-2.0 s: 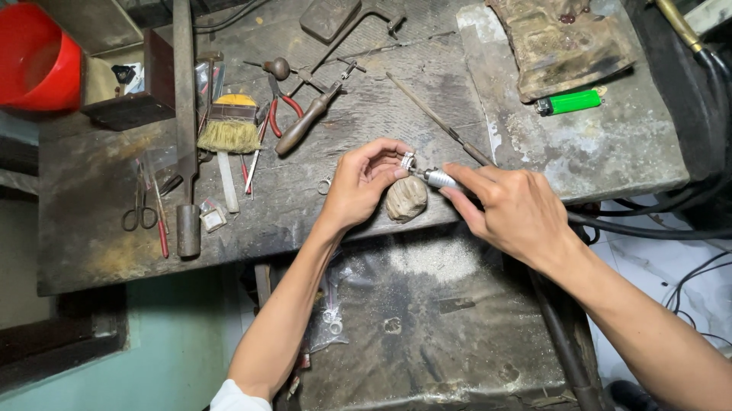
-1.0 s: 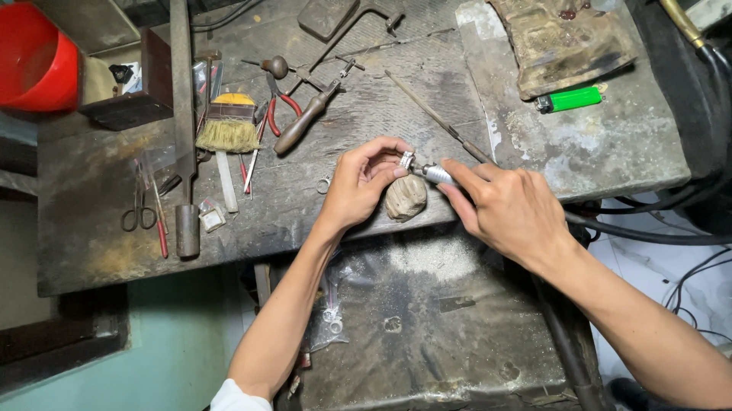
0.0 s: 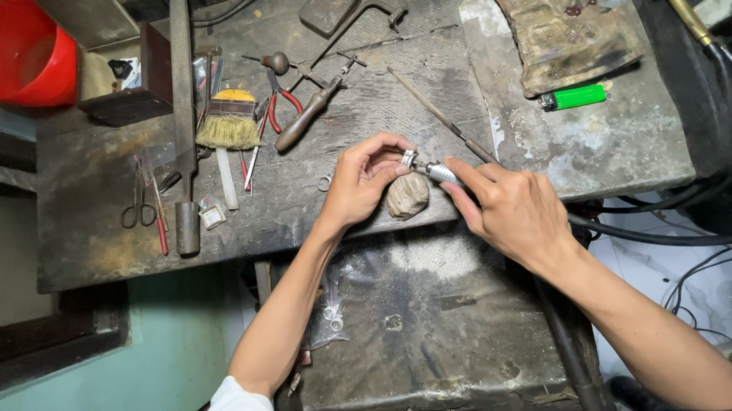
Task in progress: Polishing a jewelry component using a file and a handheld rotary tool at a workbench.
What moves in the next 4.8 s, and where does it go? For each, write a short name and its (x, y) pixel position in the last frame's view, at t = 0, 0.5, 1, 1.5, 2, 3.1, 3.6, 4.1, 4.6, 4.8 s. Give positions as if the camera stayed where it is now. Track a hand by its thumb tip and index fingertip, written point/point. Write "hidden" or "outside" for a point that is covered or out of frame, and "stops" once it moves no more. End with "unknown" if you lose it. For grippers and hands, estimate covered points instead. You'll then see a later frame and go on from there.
silver rotary tool handpiece: (444, 175) (446, 178) (445, 178) (446, 174) (442, 179) (458, 182) (445, 177) stops
left hand: (409, 166)/(411, 145) (409, 167)/(410, 146) (408, 165)/(409, 148) (407, 166)/(409, 148) (408, 165)/(410, 148) (391, 152)/(400, 137) (409, 166)/(410, 143) stops
right hand: (451, 187)/(448, 169) (455, 190)/(451, 172) (452, 190)/(449, 172) (454, 186)/(449, 167) (446, 192)/(445, 173) (463, 192)/(462, 175) (450, 188)/(446, 171) (455, 187)/(451, 169) stops

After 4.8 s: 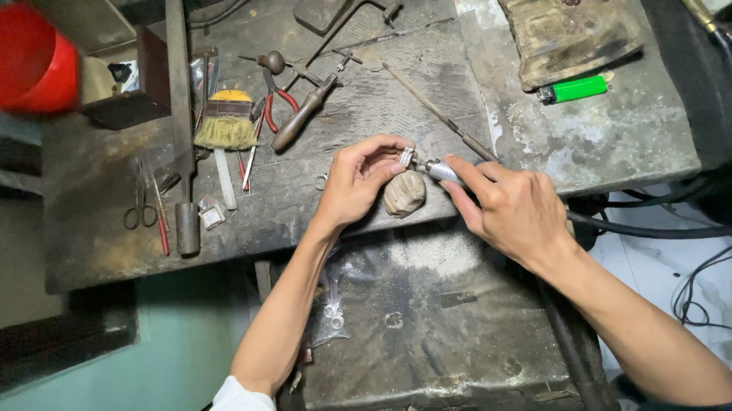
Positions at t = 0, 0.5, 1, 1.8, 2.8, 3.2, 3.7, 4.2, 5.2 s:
silver rotary tool handpiece: (444, 172) (441, 177) (441, 175) (443, 174) (445, 176) (443, 175) (441, 180) (440, 173) (465, 190)
right hand: (451, 184)/(447, 165) (447, 189)/(444, 170) (447, 187)/(445, 168) (448, 188)/(445, 167) (449, 189)/(446, 168) (447, 189)/(448, 168) (443, 192)/(444, 171) (445, 186)/(445, 166) (465, 201)/(467, 181)

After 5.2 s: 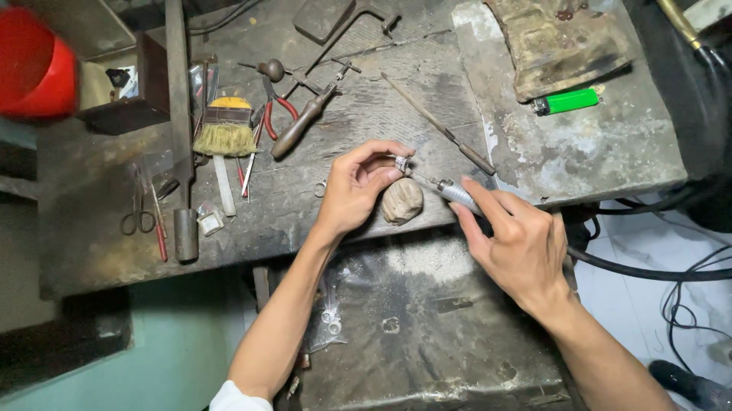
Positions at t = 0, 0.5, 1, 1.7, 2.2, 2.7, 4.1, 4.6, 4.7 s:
silver rotary tool handpiece: (460, 196) (461, 192) (450, 183) (445, 178) (441, 182) (438, 184) (446, 179) stops
right hand: (459, 207)/(462, 188) (463, 203)/(468, 185) (452, 192)/(449, 175) (446, 188)/(444, 172) (443, 189)/(440, 176) (440, 193)/(437, 177) (449, 187)/(448, 172) stops

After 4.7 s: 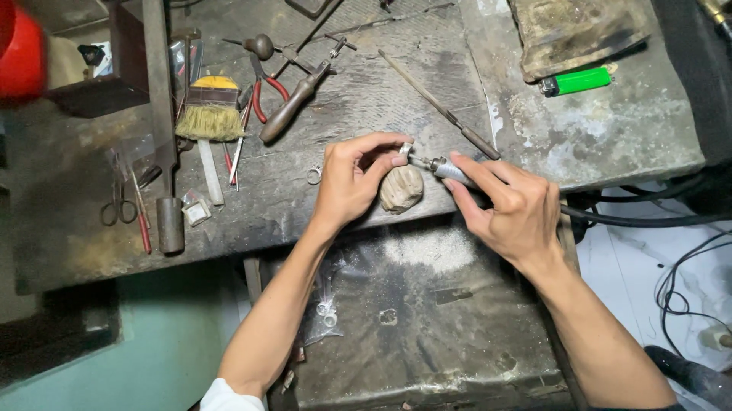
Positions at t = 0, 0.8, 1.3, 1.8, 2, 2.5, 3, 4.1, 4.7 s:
silver rotary tool handpiece: (451, 171) (454, 169) (455, 169) (456, 173) (456, 171) (467, 166) (462, 167) (456, 167) (455, 170)
left hand: (405, 156)/(409, 138) (406, 158)/(408, 142) (406, 157)/(409, 143) (410, 156)/(413, 140) (409, 158)/(413, 142) (405, 155)/(400, 137) (406, 157)/(392, 149) (409, 156)/(409, 138) (409, 157)/(411, 139)
right hand: (453, 179)/(452, 163) (455, 179)/(455, 162) (454, 178)/(457, 161) (455, 182)/(455, 165) (457, 180)/(456, 163) (466, 173)/(471, 156) (461, 174)/(466, 157) (458, 173)/(458, 156) (456, 176)/(456, 161)

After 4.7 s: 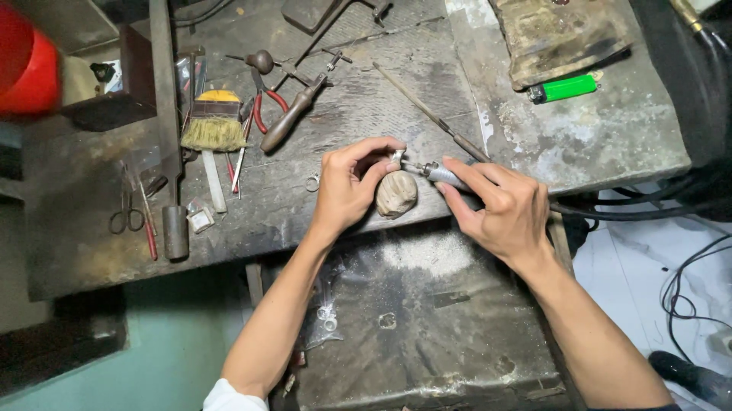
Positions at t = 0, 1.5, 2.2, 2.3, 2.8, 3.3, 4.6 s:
left hand: (400, 164)/(402, 147) (397, 159)/(400, 148) (399, 157)/(404, 149) (398, 157)/(403, 149) (398, 161)/(401, 146) (396, 160)/(399, 145) (391, 160)/(388, 137)
right hand: (445, 181)/(444, 167) (441, 177)/(443, 161) (443, 179)/(445, 163) (442, 182)/(444, 165) (437, 179)/(441, 164) (438, 179)/(443, 164) (452, 173)/(460, 158)

